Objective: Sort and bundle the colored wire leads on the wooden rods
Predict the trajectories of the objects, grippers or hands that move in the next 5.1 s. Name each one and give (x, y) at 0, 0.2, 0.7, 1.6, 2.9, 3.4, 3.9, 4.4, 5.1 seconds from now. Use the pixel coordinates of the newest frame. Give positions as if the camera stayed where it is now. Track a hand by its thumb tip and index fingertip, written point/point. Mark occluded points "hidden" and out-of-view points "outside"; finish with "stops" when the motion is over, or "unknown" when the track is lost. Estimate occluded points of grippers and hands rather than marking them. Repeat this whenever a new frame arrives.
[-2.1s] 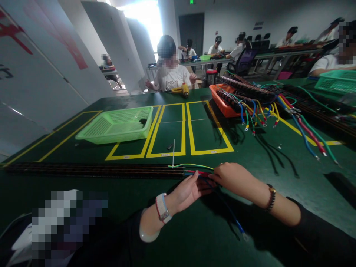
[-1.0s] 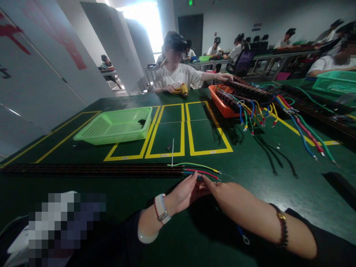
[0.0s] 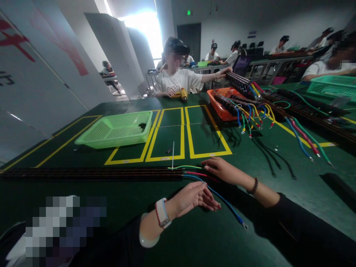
bunch of colored wire leads: (200, 176) (201, 175) (200, 176) (196, 177) (204, 183) (204, 187) (200, 178) (202, 181) (202, 177)
left hand: (206, 182)/(211, 195) (206, 181)/(211, 195) (205, 181)/(212, 193) (198, 173)/(201, 177) (198, 173)/(205, 182) (201, 177)/(205, 183) (202, 178)/(206, 183) (200, 177)/(207, 183) (199, 178)/(203, 182)
right hand: (205, 168)/(201, 164) (201, 171)/(198, 170) (200, 180)/(202, 181) (202, 188)/(197, 179) (214, 176)/(215, 178) (210, 163)/(210, 163) (203, 189)/(209, 187) (208, 184)/(213, 187) (205, 182)/(212, 178)

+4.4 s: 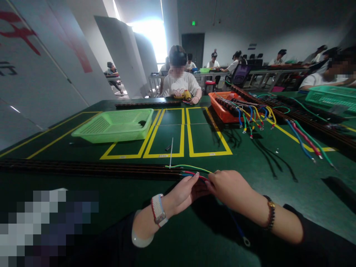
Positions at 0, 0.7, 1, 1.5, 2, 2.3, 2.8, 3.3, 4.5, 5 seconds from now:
bunch of colored wire leads: (201, 177) (202, 173) (202, 173) (201, 173) (202, 172) (201, 171) (202, 173) (200, 173) (193, 173) (190, 175)
left hand: (200, 173)/(207, 179) (199, 173)/(203, 178) (200, 171)/(205, 179) (203, 178)/(211, 191) (205, 180)/(213, 187) (205, 179)/(211, 191) (205, 179)/(211, 192) (206, 178)/(211, 192) (197, 170)/(203, 175) (197, 174)/(199, 177)
right hand: (208, 180)/(213, 185) (205, 177)/(212, 175) (212, 202)/(201, 179) (219, 187)/(209, 184) (216, 188)/(209, 191) (209, 166)/(209, 168) (202, 168)/(198, 167) (201, 172)/(199, 174) (201, 180)/(199, 177) (202, 186)/(199, 180)

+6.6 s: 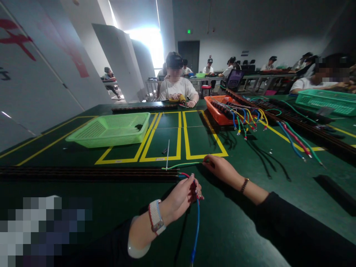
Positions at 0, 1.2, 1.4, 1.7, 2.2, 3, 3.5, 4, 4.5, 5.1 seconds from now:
bunch of colored wire leads: (196, 185) (197, 173) (196, 172) (196, 172) (194, 174) (195, 173) (191, 175) (192, 179) (191, 178) (186, 178)
left hand: (194, 174)/(198, 184) (194, 173)/(199, 180) (193, 173)/(196, 181) (193, 173)/(197, 180) (192, 171)/(197, 180) (189, 173)/(189, 177) (192, 173)/(203, 181) (204, 196)/(208, 214) (202, 191)/(205, 217) (192, 178)/(203, 204)
right hand: (204, 164)/(205, 162) (206, 174)/(211, 179) (205, 173)/(210, 179) (205, 172)/(212, 176) (199, 207)/(191, 179) (204, 192)/(186, 179) (208, 182)/(197, 180) (207, 192)/(198, 191) (188, 173)/(188, 165) (180, 182)/(191, 181)

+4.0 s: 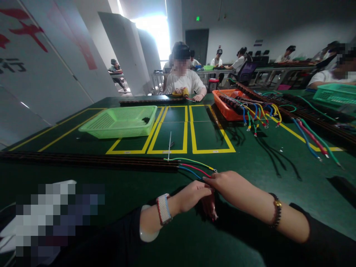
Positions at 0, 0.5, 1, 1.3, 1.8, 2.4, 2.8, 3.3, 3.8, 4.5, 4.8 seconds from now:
bunch of colored wire leads: (199, 172) (198, 172) (194, 171) (188, 167) (186, 167) (195, 172) (195, 174) (202, 177) (201, 174) (198, 167) (198, 167)
left hand: (213, 189)/(215, 206) (211, 185)/(213, 209) (200, 172)/(211, 196) (193, 164)/(216, 184) (189, 165)/(196, 168) (193, 166)/(198, 170) (193, 166)/(197, 170) (195, 164)/(201, 171) stops
right hand: (214, 185)/(205, 184) (196, 166)/(195, 159) (187, 174)/(198, 174) (193, 169)/(198, 171) (194, 172)/(195, 171) (199, 176)/(205, 175) (202, 190)/(204, 186) (209, 159)/(210, 158) (204, 165)/(214, 165) (208, 164)/(214, 170) (206, 165)/(214, 171)

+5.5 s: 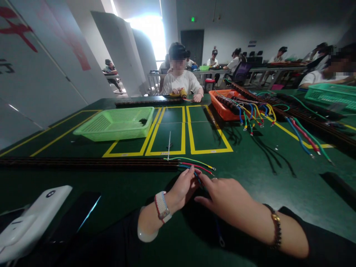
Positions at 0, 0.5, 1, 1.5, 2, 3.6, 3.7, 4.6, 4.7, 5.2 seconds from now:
bunch of colored wire leads: (199, 170) (200, 169) (200, 170) (200, 169) (201, 170) (190, 170) (190, 170) (198, 175) (200, 176) (203, 180)
left hand: (196, 165)/(200, 172) (202, 169)/(212, 184) (208, 176)/(211, 200) stops
right hand: (201, 195)/(202, 176) (219, 181)/(207, 178) (216, 185)/(211, 185) (205, 158)/(201, 157) (198, 165)/(199, 167) (199, 180)/(198, 176) (199, 180)/(199, 177) (204, 188)/(204, 183) (206, 187)/(206, 183) (211, 162)/(212, 162)

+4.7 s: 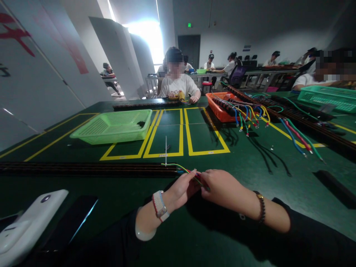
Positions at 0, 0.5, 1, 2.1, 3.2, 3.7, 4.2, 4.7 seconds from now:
left hand: (197, 171)/(201, 174) (196, 169)/(202, 176) (197, 171)/(202, 174) (195, 169)/(200, 180) (205, 176)/(207, 197) (207, 181)/(204, 204) (209, 182)/(204, 206) (209, 183)/(205, 206)
right hand: (203, 188)/(203, 184) (207, 163)/(209, 163) (199, 171)/(206, 171) (203, 172)/(211, 177) (219, 186)/(210, 187) (215, 183)/(208, 184) (198, 164)/(194, 163) (195, 173)/(195, 176)

